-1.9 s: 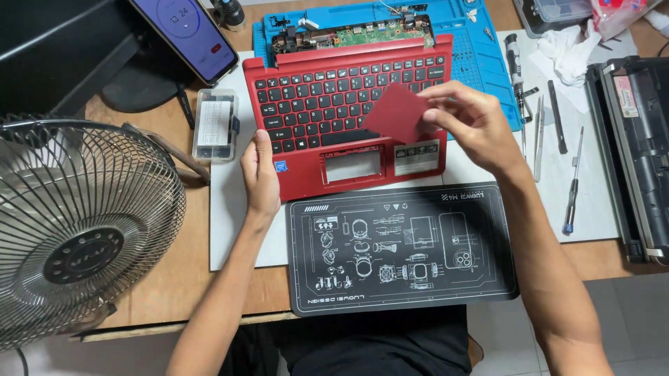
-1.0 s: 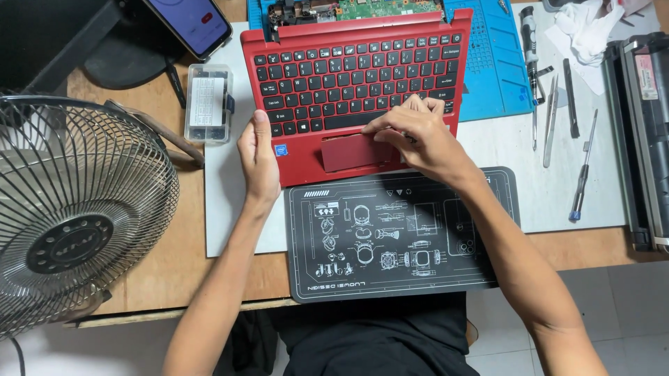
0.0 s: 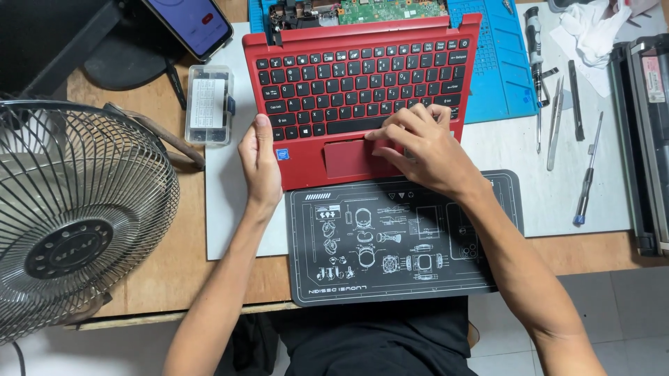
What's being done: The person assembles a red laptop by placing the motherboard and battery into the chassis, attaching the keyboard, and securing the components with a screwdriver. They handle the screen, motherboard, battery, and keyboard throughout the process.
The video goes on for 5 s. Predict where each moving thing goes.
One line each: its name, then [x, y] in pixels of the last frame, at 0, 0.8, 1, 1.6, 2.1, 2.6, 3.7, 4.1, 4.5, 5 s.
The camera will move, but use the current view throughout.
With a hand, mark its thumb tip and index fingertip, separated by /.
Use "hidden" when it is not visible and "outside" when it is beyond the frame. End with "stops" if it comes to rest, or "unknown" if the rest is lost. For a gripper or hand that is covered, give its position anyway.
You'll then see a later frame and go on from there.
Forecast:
red laptop keyboard top case: [361, 102] [352, 87] [354, 88] [359, 85] [352, 79] [359, 91] [470, 132] [445, 123] [396, 125] [389, 127]
red touchpad: [356, 159] [357, 145] [359, 146] [365, 144] [359, 137] [361, 147] [386, 129] [382, 131] [349, 145] [346, 153]
left hand: [260, 122]/[283, 121] [246, 125]/[269, 138] [250, 129]/[271, 124] [256, 122]/[286, 116] [270, 124]/[285, 114] [279, 126]/[293, 115] [399, 233]/[435, 213] [404, 276]/[417, 192] [317, 132]/[326, 128] [323, 132]/[332, 137]
right hand: [377, 152]/[374, 139] [393, 113]/[476, 47] [391, 116]/[474, 42] [395, 114]/[483, 37] [396, 109]/[460, 49] [370, 148]/[348, 135] [504, 172]/[481, 116] [504, 132]/[475, 108] [514, 111]/[482, 100] [485, 95]/[443, 94]

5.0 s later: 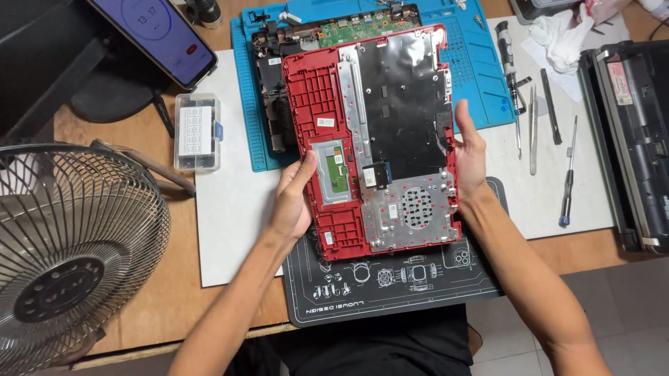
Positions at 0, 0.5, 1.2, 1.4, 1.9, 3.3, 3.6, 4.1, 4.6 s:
red laptop keyboard top case: [373, 144] [352, 148] [348, 157] [353, 161] [355, 160] [293, 128] [300, 127] [276, 128] [414, 116]
red touchpad: [333, 171] [313, 171] [310, 175] [314, 177] [313, 174] [245, 155] [249, 156] [229, 161] [353, 125]
laptop base chassis with motherboard and battery: [329, 44] [329, 44] [329, 44] [329, 44] [329, 44] [370, 72] [378, 68] [372, 76] [541, 104]
left hand: [309, 152]/[319, 157] [282, 152]/[287, 140] [285, 153]/[287, 136] [293, 156]/[294, 138] [290, 149]/[292, 133] [220, 122]/[239, 107] [232, 122]/[246, 104] [208, 132]/[229, 120] [343, 84]/[371, 71]
right hand: [462, 109]/[423, 109] [443, 115]/[427, 112] [477, 140]/[469, 135] [445, 154]/[440, 149] [479, 123]/[480, 110] [428, 59]/[426, 62] [427, 54]/[429, 67] [450, 58]/[442, 79] [647, 112]/[629, 88]

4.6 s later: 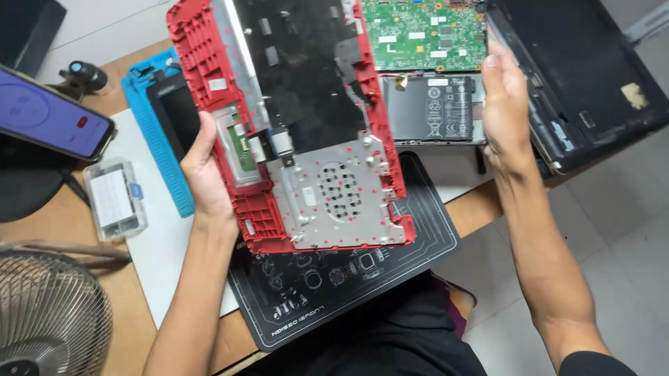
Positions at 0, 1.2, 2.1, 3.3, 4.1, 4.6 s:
red laptop keyboard top case: [293, 120] [411, 100] [206, 133] [272, 238] [279, 159] [283, 170]
red touchpad: [238, 146] [350, 109] [166, 163] [226, 258] [245, 181] [247, 185]
laptop base chassis with motherboard and battery: [418, 71] [467, 59] stops
black Acer laptop screen: [176, 113] [176, 113] [288, 80] [318, 139] [356, 128] [356, 128]
left hand: [208, 113]/[237, 92] [332, 77]/[353, 83] [128, 138]/[160, 125] [192, 235]/[204, 237] [219, 152]/[242, 157] [223, 164]/[234, 145]
right hand: [492, 54]/[477, 37] [587, 45]/[594, 9] [316, 66]/[317, 65] [363, 120]/[364, 113] [396, 133]/[399, 117] [481, 154]/[486, 149]

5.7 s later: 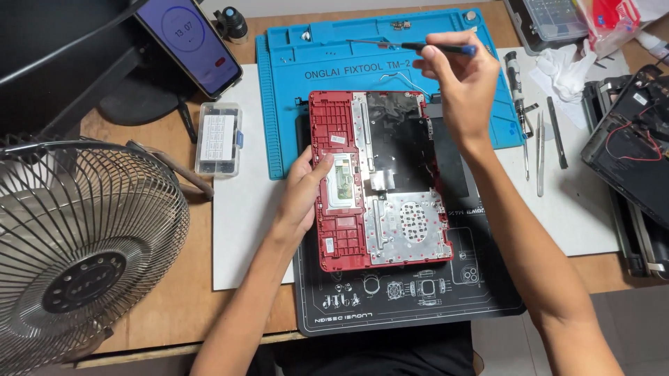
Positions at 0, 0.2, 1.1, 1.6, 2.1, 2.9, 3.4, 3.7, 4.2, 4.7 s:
black screwdriver with blue cap: [416, 46] [386, 42] [419, 71] [434, 131] [429, 139] [434, 138] [436, 139] [434, 141] stops
left hand: [333, 154]/[336, 137] [332, 155]/[311, 139] [344, 153]/[335, 125] [364, 166]/[359, 149] [369, 171]/[361, 151] [360, 161]/[361, 157] stops
right hand: [425, 48]/[428, 43] [393, 42]/[396, 37] [435, 73]/[434, 67] [456, 126]/[454, 119] [445, 134]/[450, 128] [454, 133]/[458, 126] [455, 132]/[460, 125] [453, 134]/[458, 128] stops

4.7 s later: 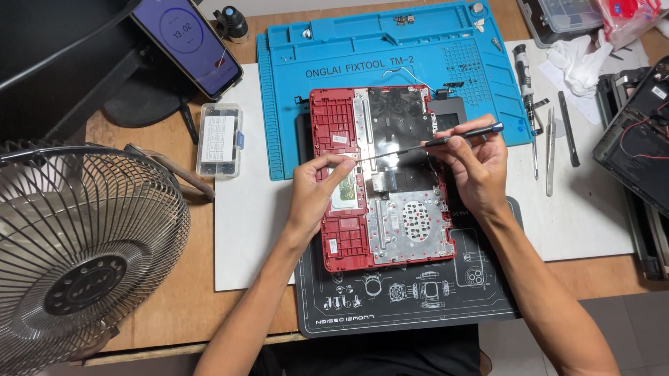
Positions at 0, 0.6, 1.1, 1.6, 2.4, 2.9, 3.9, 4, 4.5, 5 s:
black screwdriver with blue cap: [434, 143] [435, 142] [448, 120] [430, 79] [371, 118] [367, 110] [362, 107] stops
left hand: [355, 161]/[356, 159] [355, 161]/[357, 161] [343, 153]/[351, 160] [334, 152]/[343, 164] [334, 153]/[347, 162] [331, 152]/[340, 158] [321, 150]/[331, 157] stops
right hand: [453, 136]/[460, 130] [452, 136]/[457, 131] [465, 113]/[473, 103] [431, 68]/[451, 44] [371, 112]/[377, 100] [358, 110]/[385, 94] [365, 94]/[384, 64] [368, 90]/[385, 65] [365, 94]/[388, 67] [359, 105]/[384, 64]

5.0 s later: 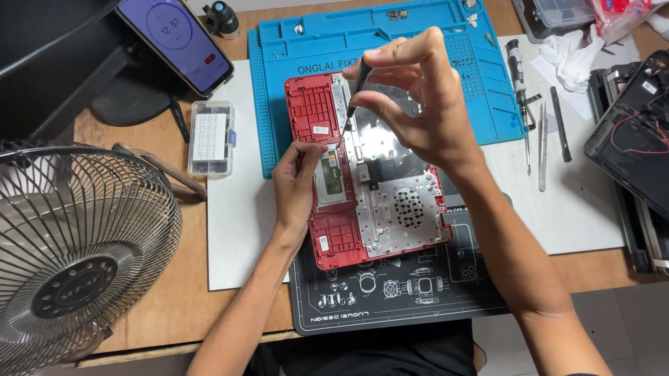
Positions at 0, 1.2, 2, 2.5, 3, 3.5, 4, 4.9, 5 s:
black screwdriver with blue cap: [353, 102] [368, 90] [367, 95] [366, 96] [366, 95] [367, 99] [378, 120] [359, 134] [351, 130]
left hand: [318, 148]/[324, 150] [329, 152]/[336, 148] [335, 155]/[335, 151] [331, 155]/[333, 152] [330, 155]/[332, 152] [331, 156]/[332, 153] [323, 147]/[335, 148] [313, 144]/[326, 147] [309, 144]/[323, 148]
right hand: [353, 101]/[377, 60] [376, 73]/[388, 41] [373, 79]/[385, 46] [372, 80]/[381, 49] [371, 80]/[382, 47] [371, 88]/[392, 59] [385, 112]/[396, 87] [357, 140]/[379, 109] [349, 135]/[370, 85]

